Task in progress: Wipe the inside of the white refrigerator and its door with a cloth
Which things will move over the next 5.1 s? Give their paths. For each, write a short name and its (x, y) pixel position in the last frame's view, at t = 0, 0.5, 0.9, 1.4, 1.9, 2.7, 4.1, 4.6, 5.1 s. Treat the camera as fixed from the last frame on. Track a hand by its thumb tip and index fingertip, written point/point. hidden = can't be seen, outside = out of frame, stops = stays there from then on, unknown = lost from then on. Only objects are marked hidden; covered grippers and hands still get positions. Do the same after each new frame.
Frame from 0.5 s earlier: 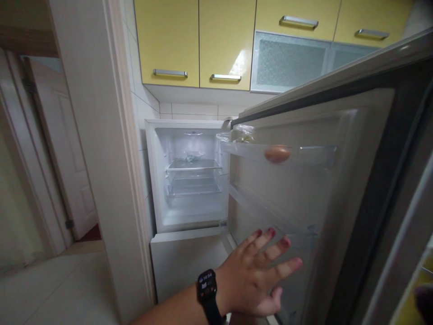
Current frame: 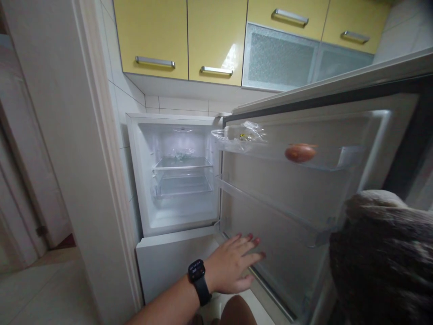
grey-brown cleaning cloth: hidden (393, 246) (346, 208) (237, 181) (345, 206) (318, 194) (328, 204) (240, 183) (327, 205)
white upper refrigerator door: (277, 203) (284, 203) (282, 198) (286, 197) (282, 195) stops
left hand: (254, 286)/(265, 259) (232, 264)/(242, 244) (239, 261)/(249, 244) (241, 264)/(249, 243) (241, 263)/(249, 243) (241, 265)/(249, 243) (237, 264)/(248, 244) stops

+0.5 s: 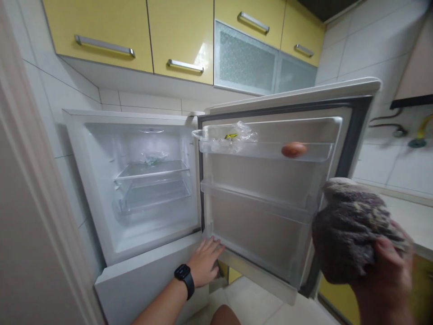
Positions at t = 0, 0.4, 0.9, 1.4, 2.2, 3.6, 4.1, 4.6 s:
grey-brown cleaning cloth: (353, 230) (315, 200) (216, 183) (314, 197) (291, 189) (299, 196) (218, 184) (298, 198)
white upper refrigerator door: (260, 199) (259, 194) (262, 192) (259, 191) stops
left hand: (217, 272)/(225, 247) (223, 266)/(232, 245) (225, 268)/(232, 245) (225, 267)/(232, 244) (225, 270)/(232, 244) (221, 270)/(231, 245) stops
right hand: (370, 235)/(380, 217) (290, 209)/(311, 195) (214, 200)/(209, 185) (306, 206)/(315, 191) (283, 202)/(286, 188) (282, 188)/(283, 189) (210, 180)/(214, 180) (282, 190)/(277, 188)

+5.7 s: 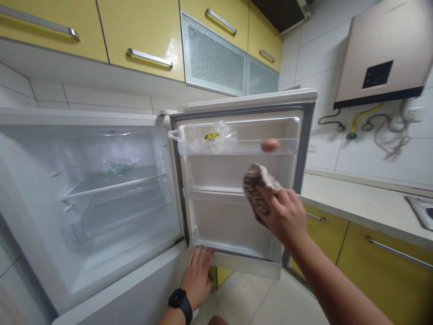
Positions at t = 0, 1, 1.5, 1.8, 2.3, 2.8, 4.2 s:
grey-brown cleaning cloth: (259, 188) (293, 185) (275, 181) (196, 180) (246, 182) (273, 193) (181, 194)
right hand: (258, 204)/(259, 189) (288, 194)/(295, 180) (265, 193)/(267, 179) (194, 199)/(192, 185) (248, 195)/(247, 185) (257, 185)/(259, 182) (175, 205)/(176, 204)

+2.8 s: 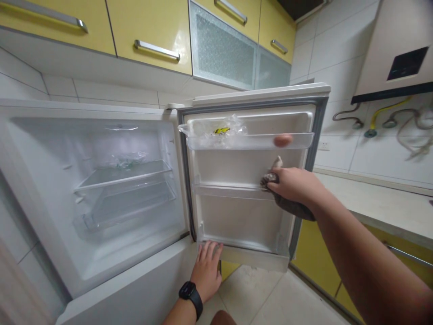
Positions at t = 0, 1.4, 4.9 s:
grey-brown cleaning cloth: (284, 191) (187, 190) (273, 271)
left hand: (216, 274)/(222, 246) (215, 276)/(220, 246) (266, 283)/(266, 265)
right hand: (267, 182)/(269, 180) (182, 201)/(183, 200) unknown

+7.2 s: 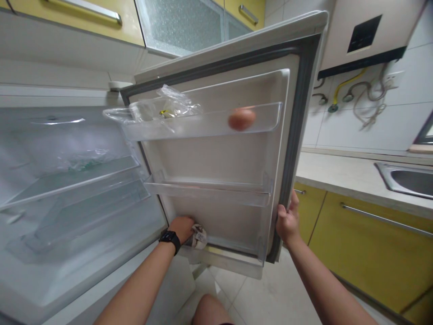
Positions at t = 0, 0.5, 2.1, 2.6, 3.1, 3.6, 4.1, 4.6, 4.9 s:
grey-brown cleaning cloth: (196, 237) (242, 250) hidden (224, 271) (209, 266) (195, 262) (195, 264) (178, 267) (173, 276)
white upper refrigerator door: (210, 173) (206, 173) (214, 173) (217, 173) (212, 173) (219, 174) stops
left hand: (192, 230)/(193, 229) (240, 239)/(239, 238) unknown
right hand: (278, 206)/(291, 190) (278, 207)/(290, 191) (276, 199)/(287, 185) (277, 198)/(286, 184) (276, 199)/(287, 185) (276, 199)/(286, 184) (275, 200)/(286, 185) (240, 220)/(241, 213) (174, 245)/(176, 223)

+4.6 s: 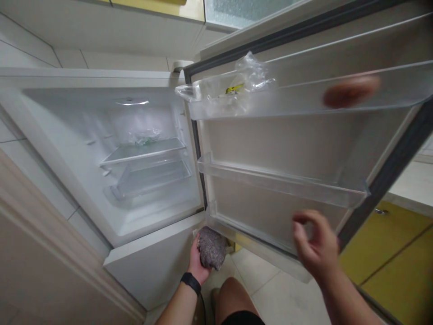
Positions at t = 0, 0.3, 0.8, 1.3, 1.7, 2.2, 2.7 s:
grey-brown cleaning cloth: (212, 247) (207, 253) (205, 250) (201, 248) (186, 223) (203, 227) (217, 234)
white upper refrigerator door: (274, 169) (274, 169) (274, 169) (274, 169) (274, 169) (267, 162) (252, 157)
left hand: (203, 234)/(210, 233) (198, 240)/(206, 238) (196, 237)/(204, 236) (192, 234)/(198, 232) (186, 216)/(187, 212) (205, 214)/(206, 211) (238, 244)/(230, 233)
right hand: (296, 226)/(298, 217) (212, 227)/(214, 207) (211, 230)/(213, 224) (210, 231)/(215, 230) (231, 236)/(225, 232) (371, 203)/(396, 184) (357, 203)/(366, 186)

